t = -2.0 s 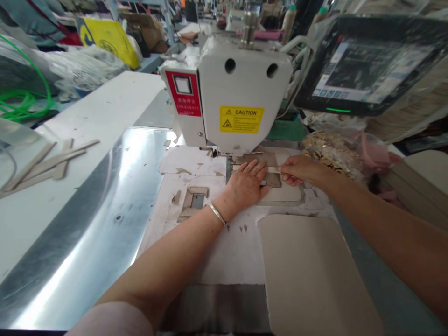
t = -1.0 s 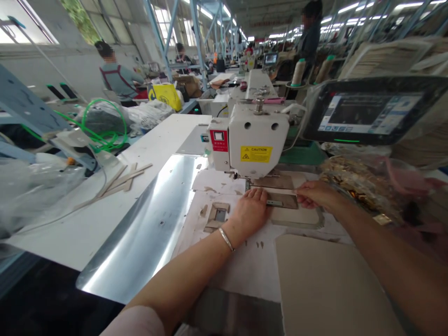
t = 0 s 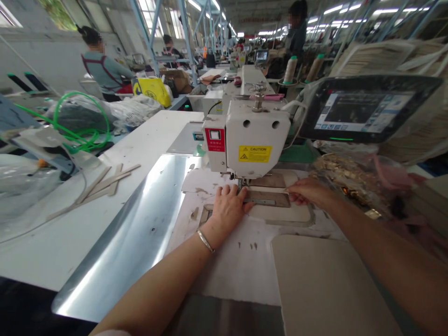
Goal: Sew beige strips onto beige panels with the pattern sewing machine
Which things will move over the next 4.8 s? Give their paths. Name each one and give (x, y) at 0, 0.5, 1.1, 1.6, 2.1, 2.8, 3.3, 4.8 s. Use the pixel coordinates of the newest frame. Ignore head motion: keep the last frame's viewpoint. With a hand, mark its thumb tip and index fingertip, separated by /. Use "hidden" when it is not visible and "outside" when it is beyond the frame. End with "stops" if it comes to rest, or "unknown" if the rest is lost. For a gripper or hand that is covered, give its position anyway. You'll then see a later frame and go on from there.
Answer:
beige panel: (286, 201) (259, 200) (254, 197) (277, 198) (287, 197) (342, 202) hidden hidden
beige panel: (326, 287) (326, 287) (326, 287) (326, 287) (326, 287) (368, 314) (365, 325) (282, 201)
beige strip with metal buckle: (270, 189) (247, 188) (242, 184) (262, 185) (270, 185) (361, 201) hidden hidden
left hand: (252, 203)/(245, 192) (230, 201)/(224, 191) (226, 197)/(221, 187) (240, 201)/(238, 193) (279, 234)/(271, 225) (323, 269)/(321, 269) (321, 277)/(322, 277) (284, 255)/(268, 219)
right hand: (285, 191)/(290, 194) (265, 189)/(267, 192) (260, 185)/(261, 187) unknown

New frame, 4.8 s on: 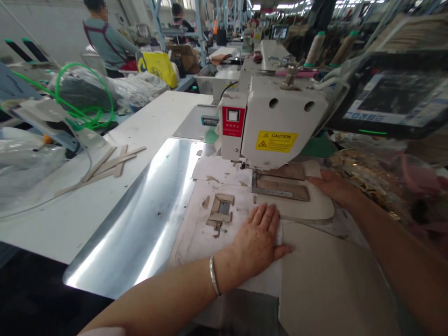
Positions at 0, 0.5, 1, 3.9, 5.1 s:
beige strip: (120, 161) (120, 161) (120, 161) (219, 191) (302, 205)
left hand: (293, 250)/(277, 212) (290, 241)/(279, 212) (293, 243)/(281, 215) (212, 192)/(197, 207) (291, 213)/(282, 214)

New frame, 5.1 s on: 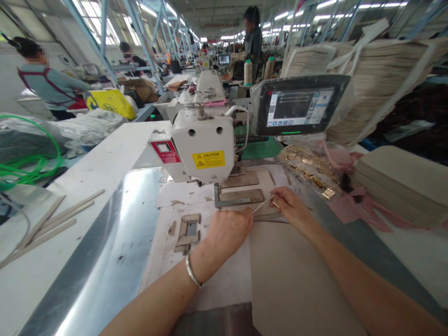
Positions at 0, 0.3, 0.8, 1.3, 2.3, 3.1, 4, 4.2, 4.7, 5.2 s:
beige strip: (262, 204) (265, 212) (260, 207) (251, 190) (246, 187) (246, 188) (246, 184) (247, 182) (250, 182) (254, 173)
gold metal buckle: (274, 198) (271, 200) (267, 203) hidden hidden hidden hidden hidden hidden (271, 186)
left hand: (250, 216)/(246, 219) (253, 219)/(249, 223) (252, 213)/(247, 217) (256, 207)/(246, 188) (252, 207)/(240, 187) (250, 206)/(234, 189) (252, 203)/(242, 189) (253, 202)/(242, 188) (256, 200)/(248, 185) (255, 196)/(255, 196)
right hand: (273, 197)/(271, 197) (276, 202)/(265, 195) (270, 207)/(262, 201) (255, 185)/(262, 188) (252, 184)/(259, 187) (249, 186)/(258, 186) (253, 184)/(259, 183) (253, 180)/(258, 179) unknown

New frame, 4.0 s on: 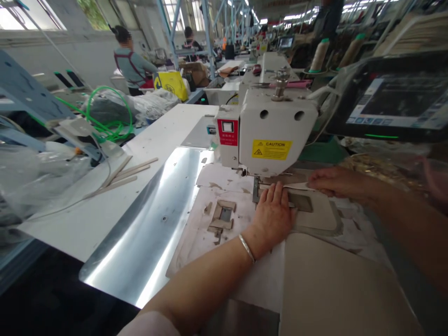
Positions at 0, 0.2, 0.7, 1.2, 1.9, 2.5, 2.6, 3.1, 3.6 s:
beige strip: (293, 186) (295, 184) (301, 184) (310, 176) (324, 203) (304, 195) (300, 193) (297, 190) (294, 192)
gold metal buckle: hidden hidden hidden (328, 196) (337, 200) (320, 198) (316, 196) (313, 195) (311, 193)
left hand: (296, 208)/(286, 189) (297, 208)/(286, 188) (304, 207)/(296, 187) (308, 202)/(305, 201) (319, 210)/(313, 211) (310, 201)/(301, 183) (308, 203)/(296, 183) (306, 205)/(292, 180) (305, 210)/(288, 184)

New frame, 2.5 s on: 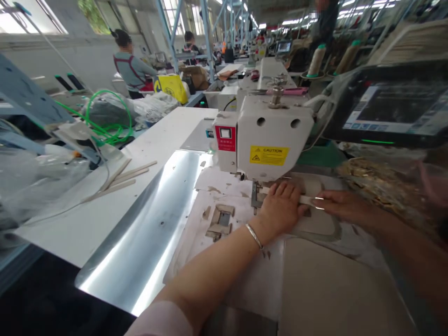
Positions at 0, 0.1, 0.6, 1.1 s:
beige strip: (302, 199) (298, 197) (295, 195) (292, 196)
gold metal buckle: (318, 203) (314, 200) (311, 199) (309, 197)
left hand: (309, 206)/(300, 188) (306, 207)/(294, 187) (305, 209)/(290, 184) (303, 215)/(286, 189)
right hand: (309, 200)/(316, 208) (305, 198)/(315, 206) (300, 193)/(311, 200) (302, 196)/(311, 202)

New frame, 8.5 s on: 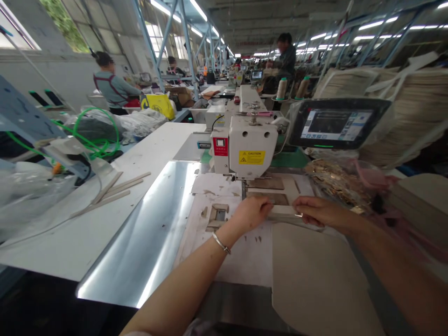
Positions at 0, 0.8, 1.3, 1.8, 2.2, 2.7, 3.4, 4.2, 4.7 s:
beige strip: (282, 210) (270, 189) (268, 190) (270, 190) (273, 190) (274, 190) (272, 191) (271, 189) (275, 188)
gold metal buckle: (298, 212) hidden hidden hidden hidden (286, 189) (290, 190) (290, 186) (287, 189)
left hand: (270, 205)/(271, 210) (280, 207)/(264, 187) (280, 212)/(261, 191) (276, 207)/(261, 188) (283, 205)/(274, 189) (285, 206)/(276, 189) (291, 206)/(285, 190) (284, 203)/(278, 187) (281, 203)/(277, 185)
right hand: (289, 207)/(293, 211) (271, 187)/(281, 193) (271, 188)/(281, 196) (270, 187)/(282, 191) (276, 189)/(283, 188) (282, 188)/(287, 188) (288, 190)/(294, 193) (283, 186)/(288, 189) (285, 188)/(288, 185)

